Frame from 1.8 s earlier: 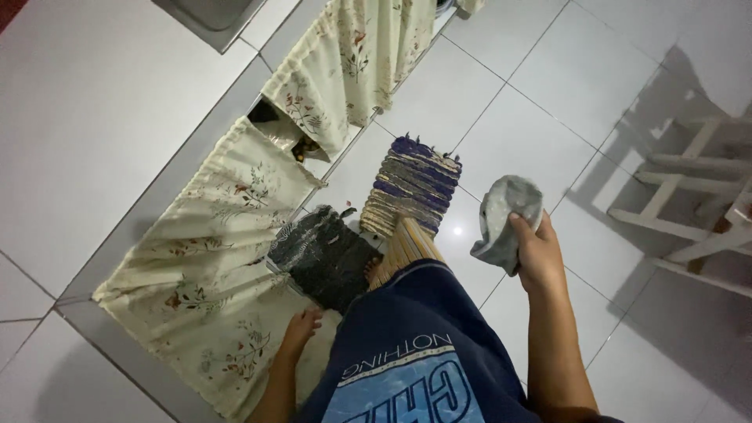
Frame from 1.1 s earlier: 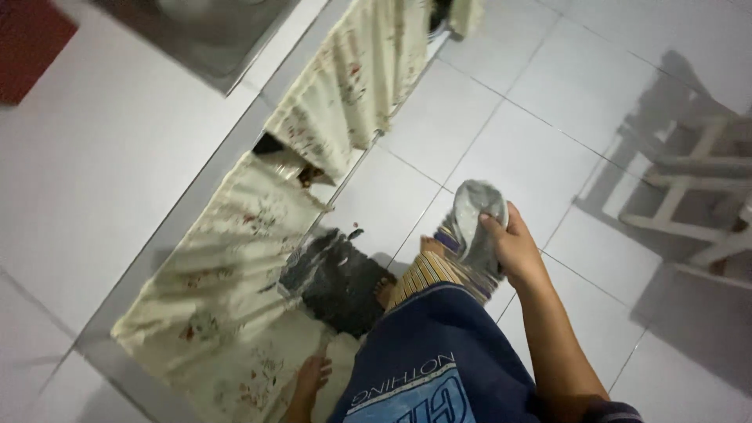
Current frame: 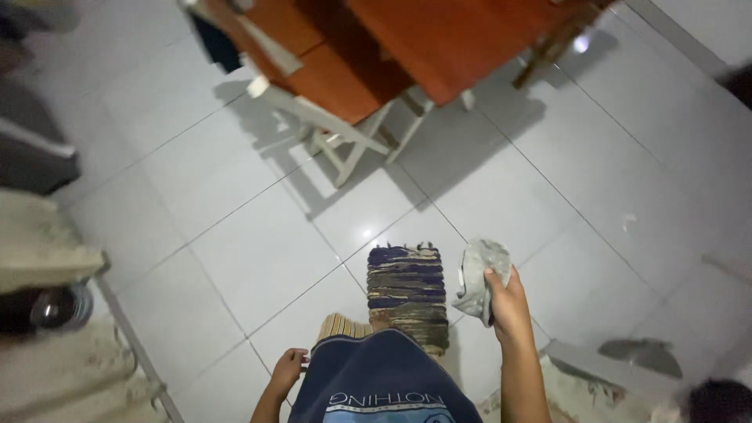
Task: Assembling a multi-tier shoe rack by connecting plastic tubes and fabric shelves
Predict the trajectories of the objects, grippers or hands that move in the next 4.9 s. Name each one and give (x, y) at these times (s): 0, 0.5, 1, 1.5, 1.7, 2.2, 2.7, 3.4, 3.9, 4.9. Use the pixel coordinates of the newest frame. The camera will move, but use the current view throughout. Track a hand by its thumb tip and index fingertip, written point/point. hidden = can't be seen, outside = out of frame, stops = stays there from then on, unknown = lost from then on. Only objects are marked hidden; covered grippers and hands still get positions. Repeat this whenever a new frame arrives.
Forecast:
grey cloth rag: (479, 277) (598, 156) (721, 22) outside outside outside outside outside outside outside
left hand: (301, 349)/(310, 352) (373, 243)/(375, 241) (479, 113)/(479, 124) (563, 78)/(552, 86) (559, 57)/(552, 68) (561, 54)/(555, 62) outside/(639, 6) outside outside outside
right hand: (489, 270)/(494, 258) (610, 145)/(615, 149) (729, 14)/(730, 22) outside outside outside outside outside outside outside

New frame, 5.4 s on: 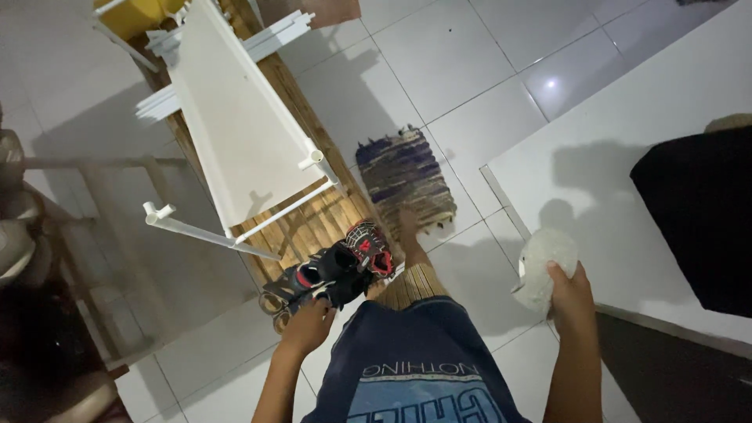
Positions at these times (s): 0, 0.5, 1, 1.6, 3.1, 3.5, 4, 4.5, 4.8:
grey cloth rag: (544, 266) (525, 169) (543, 114) (520, 108) outside (323, 16) (301, 124) (299, 149) (296, 148)
left hand: (335, 311)/(330, 312) (374, 330)/(371, 335) (439, 292)/(436, 298) (433, 346)/(437, 347) (399, 204)/(409, 205) (393, 185)/(398, 186) (343, 179)/(339, 196) (329, 197)/(331, 201) (328, 199)/(326, 205)
right hand: (550, 264)/(558, 254) (536, 163)/(537, 154) (550, 103)/(544, 95) (525, 94)/(528, 79) outside (318, 0)/(297, 4) (307, 135)/(309, 123) (341, 182)/(331, 191) (342, 178)/(337, 188)

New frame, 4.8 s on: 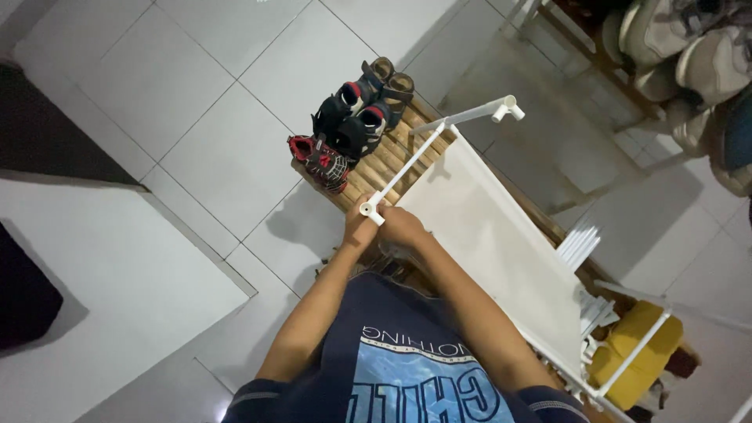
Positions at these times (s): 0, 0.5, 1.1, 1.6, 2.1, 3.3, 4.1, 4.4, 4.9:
grey cloth rag: (425, 243) (429, 243) (431, 248) (432, 243) (432, 242) (443, 223) (366, 244) (378, 247) (421, 239)
white plastic corner connector: (370, 211) (370, 211) (370, 211) (370, 211) (370, 211) (380, 191) (381, 195) (377, 195) (371, 203)
left hand: (381, 205)/(382, 199) (389, 206)/(389, 201) (382, 204)/(384, 197) (383, 205)/(381, 192) (382, 197)/(379, 189) (396, 207)/(398, 210) (388, 211)/(392, 201) (394, 211)/(393, 210) (390, 200)/(393, 207)
right hand: (372, 228)/(377, 219) (374, 236)/(384, 229) (385, 233)/(391, 236) (381, 234)/(390, 232) (376, 227)/(382, 227) (365, 209)/(378, 197) (361, 192)/(392, 207) (363, 199)/(389, 208) (374, 216)/(399, 216)

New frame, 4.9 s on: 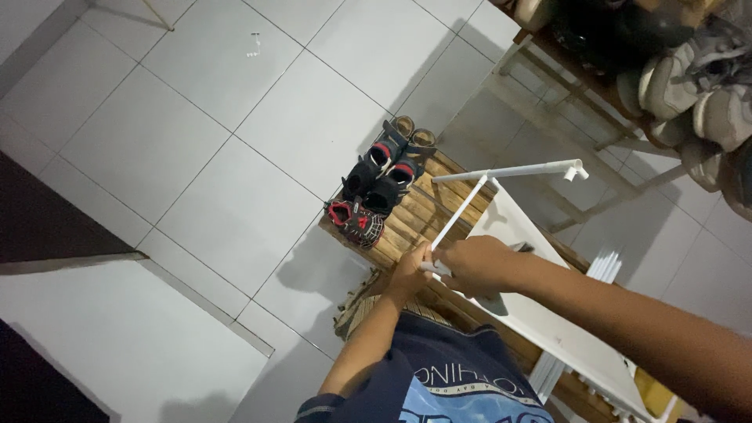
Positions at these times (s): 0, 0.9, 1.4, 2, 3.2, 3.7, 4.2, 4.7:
grey cloth rag: (493, 300) (488, 303) (431, 336) (470, 341) (472, 330) (438, 320) (432, 318) (453, 332)
white plastic corner connector: (437, 268) (452, 264) (428, 275) (444, 278) (455, 275) stops
left hand: (430, 250)/(432, 256) (437, 262)/(431, 259) (457, 268)/(456, 253) (455, 294)/(448, 283) (460, 260)/(446, 282) (458, 255)/(446, 281) (459, 268)/(446, 281) (456, 287)/(442, 284)
right hand: (440, 280)/(463, 277) (427, 277)/(434, 232) (418, 282)/(427, 256) (447, 292)/(441, 279) (444, 282)/(468, 287) (441, 266)/(458, 287) (449, 264)/(460, 285) (448, 278)/(461, 274)

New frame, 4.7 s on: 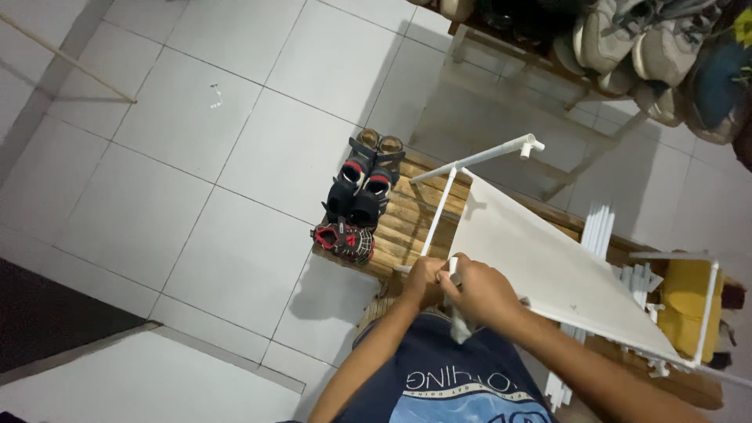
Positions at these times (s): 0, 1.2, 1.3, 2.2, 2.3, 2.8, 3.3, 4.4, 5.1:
grey cloth rag: (461, 327) (531, 235) (505, 318) (522, 253) (518, 250) (498, 235) (570, 166) (513, 338) (584, 352)
white plastic corner connector: (451, 269) (448, 273) (453, 270) (449, 276) (448, 275) (449, 272) (467, 208) (526, 262) (555, 335)
left hand: (457, 281)/(443, 281) (455, 279)/(453, 279) (455, 281)/(454, 278) (461, 284)/(449, 281) (461, 282)/(450, 280) (452, 277)/(444, 277) (460, 265)/(443, 282) (530, 258)/(536, 255) (564, 338)/(564, 334)
right hand: (442, 275)/(456, 268) (456, 284)/(446, 257) (436, 296)/(444, 246) (462, 302)/(467, 291) (462, 299)/(467, 292) (466, 296)/(472, 289) (497, 226)/(487, 230) (573, 317)/(527, 302) (623, 366)/(615, 359)

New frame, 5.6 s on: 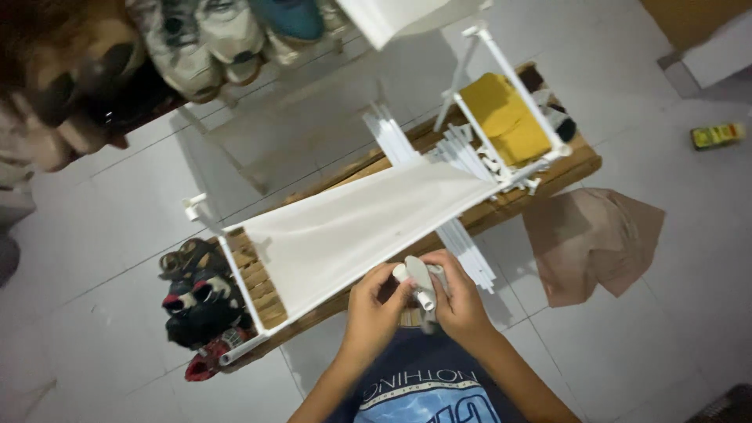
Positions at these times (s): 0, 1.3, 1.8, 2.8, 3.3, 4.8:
grey cloth rag: (425, 288) (534, 261) (561, 263) (565, 256) (558, 249) (542, 273)
white plastic corner connector: (414, 286) (516, 270) (541, 262) (534, 252) (546, 253) (516, 220)
left hand: (412, 283)/(412, 274) (519, 275)/(506, 255) (549, 275)/(544, 251) (529, 260)/(528, 250) (551, 267)/(547, 256) (521, 258)/(512, 245)
right hand: (430, 274)/(420, 261) (528, 259)/(522, 233) (556, 238)/(561, 240) (562, 254)/(561, 242) (560, 260)/(560, 239) (526, 234)/(524, 236)

